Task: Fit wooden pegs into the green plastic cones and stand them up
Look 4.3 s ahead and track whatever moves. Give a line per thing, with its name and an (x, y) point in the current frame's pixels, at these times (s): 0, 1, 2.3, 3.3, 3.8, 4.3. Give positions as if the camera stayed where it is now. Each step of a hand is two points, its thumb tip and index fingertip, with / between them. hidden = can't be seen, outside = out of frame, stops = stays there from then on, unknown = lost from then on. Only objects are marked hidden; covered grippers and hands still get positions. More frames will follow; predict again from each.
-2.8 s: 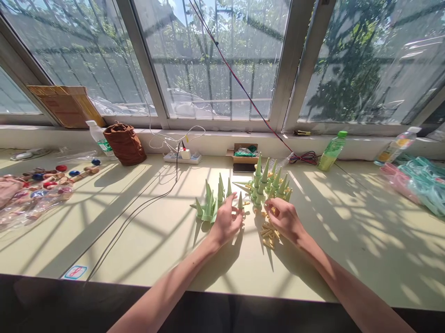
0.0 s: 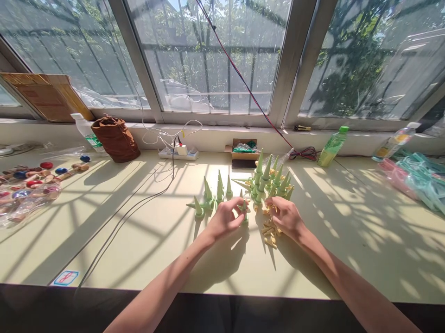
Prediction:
green plastic cone: (245, 218) (245, 210) (244, 210) (232, 196) stops
left hand: (244, 214)/(249, 211) (245, 214)/(242, 219) (246, 215)/(242, 219) (239, 195)/(237, 197) stops
right hand: (273, 209)/(265, 206) (268, 208)/(262, 207) (265, 208)/(259, 209) (264, 208)/(257, 209) (263, 209)/(256, 211) (263, 213)/(255, 210)

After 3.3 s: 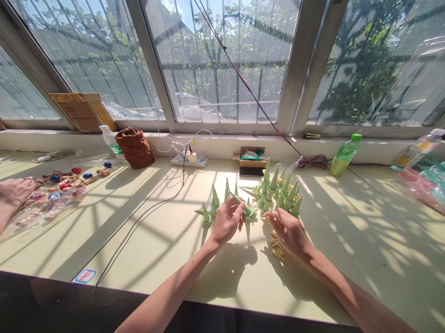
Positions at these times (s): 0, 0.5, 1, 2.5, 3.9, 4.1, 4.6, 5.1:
green plastic cone: (240, 204) (241, 204) (240, 203) (246, 206) (248, 208) (248, 209) (246, 207) (249, 211)
small wooden peg: (267, 215) (265, 216) (264, 216) (256, 214) (257, 216) (259, 218) stops
left hand: (246, 203)/(244, 205) (246, 204)/(245, 205) (246, 203)/(244, 207) (255, 213)/(249, 213) (254, 216)/(252, 216) (253, 217)/(252, 216) (252, 214)/(250, 214) (254, 221)/(253, 224)
right hand: (272, 217)/(265, 218) (271, 218)/(264, 220) (271, 222)/(263, 219) (261, 221)/(256, 219) (262, 220)/(257, 220) (262, 221)/(258, 221) (259, 224)/(257, 218) (261, 222)/(262, 228)

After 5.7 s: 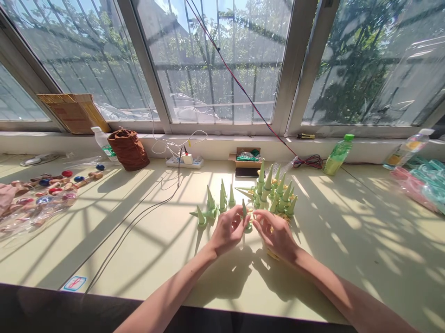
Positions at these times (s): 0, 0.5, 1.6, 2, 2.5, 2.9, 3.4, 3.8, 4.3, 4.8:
green plastic cone: (244, 211) (244, 210) (250, 214) (251, 214) (253, 218) (256, 212) (252, 219) stops
small wooden peg: (252, 217) (251, 218) (256, 216) (256, 218) (259, 219) (262, 215) (259, 220) hidden hidden hidden
left hand: (250, 218)/(247, 221) (249, 217)/(248, 219) (246, 210)/(247, 211) (252, 217)/(251, 212) (254, 226)/(253, 210) (246, 212)/(246, 218) (247, 211)/(251, 236) (256, 225)/(254, 220) (254, 227)/(258, 217) (253, 215)/(250, 234)
right hand: (255, 223)/(253, 217) (255, 224)/(251, 221) (260, 218)/(258, 222) (261, 219)/(259, 226) (263, 217)/(266, 230) (266, 215)/(266, 225) (262, 220)/(263, 230) (264, 217)/(269, 230) (264, 216)/(270, 229) (264, 216)/(264, 226)

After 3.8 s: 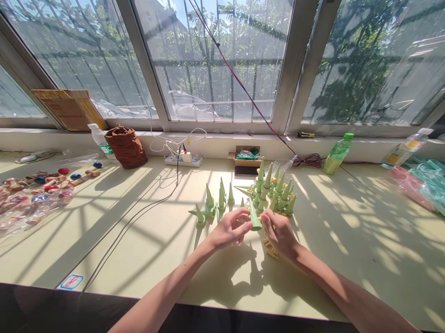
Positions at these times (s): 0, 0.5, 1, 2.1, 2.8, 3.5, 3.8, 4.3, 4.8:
left hand: (255, 224)/(253, 219) (253, 226)/(257, 216) (252, 214)/(249, 233) (255, 223)/(254, 212) (251, 214)/(252, 233) (255, 228)/(257, 219) (252, 219)/(252, 214) (254, 216)/(251, 234) (255, 227)/(252, 220)

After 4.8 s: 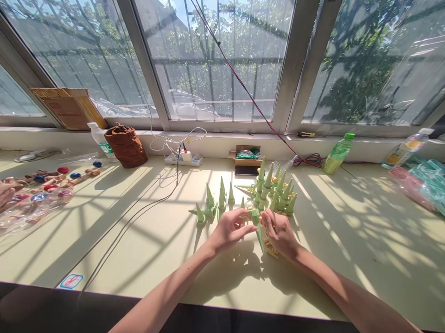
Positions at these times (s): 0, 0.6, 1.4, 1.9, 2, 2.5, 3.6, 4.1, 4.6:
left hand: (255, 227)/(252, 220) (254, 218)/(252, 215) (257, 226)/(253, 225) (256, 227)/(254, 219) (256, 225)/(253, 217) (254, 225)/(255, 218) (256, 223)/(251, 224) (252, 220)/(254, 211) (252, 216)/(252, 204)

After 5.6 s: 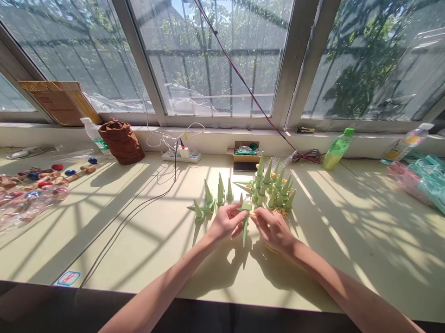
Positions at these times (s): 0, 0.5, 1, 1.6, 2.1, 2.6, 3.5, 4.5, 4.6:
green plastic cone: (246, 217) (246, 217) (246, 216) (246, 216) (246, 215) (247, 210) stops
left hand: (250, 212)/(253, 213) (250, 211)/(248, 213) (251, 212)/(250, 202) (250, 208)/(247, 207) (249, 205)/(247, 200) (253, 215)/(255, 208) (250, 209)/(253, 210) (252, 212)/(252, 216) (251, 214)/(250, 216)
right hand: (254, 217)/(256, 224) (255, 218)/(258, 226) (252, 212)/(256, 224) (251, 214)/(254, 224) (252, 210)/(253, 224) (254, 208)/(260, 225) (254, 218)/(254, 218) (252, 221)/(251, 216) (253, 219)/(253, 210)

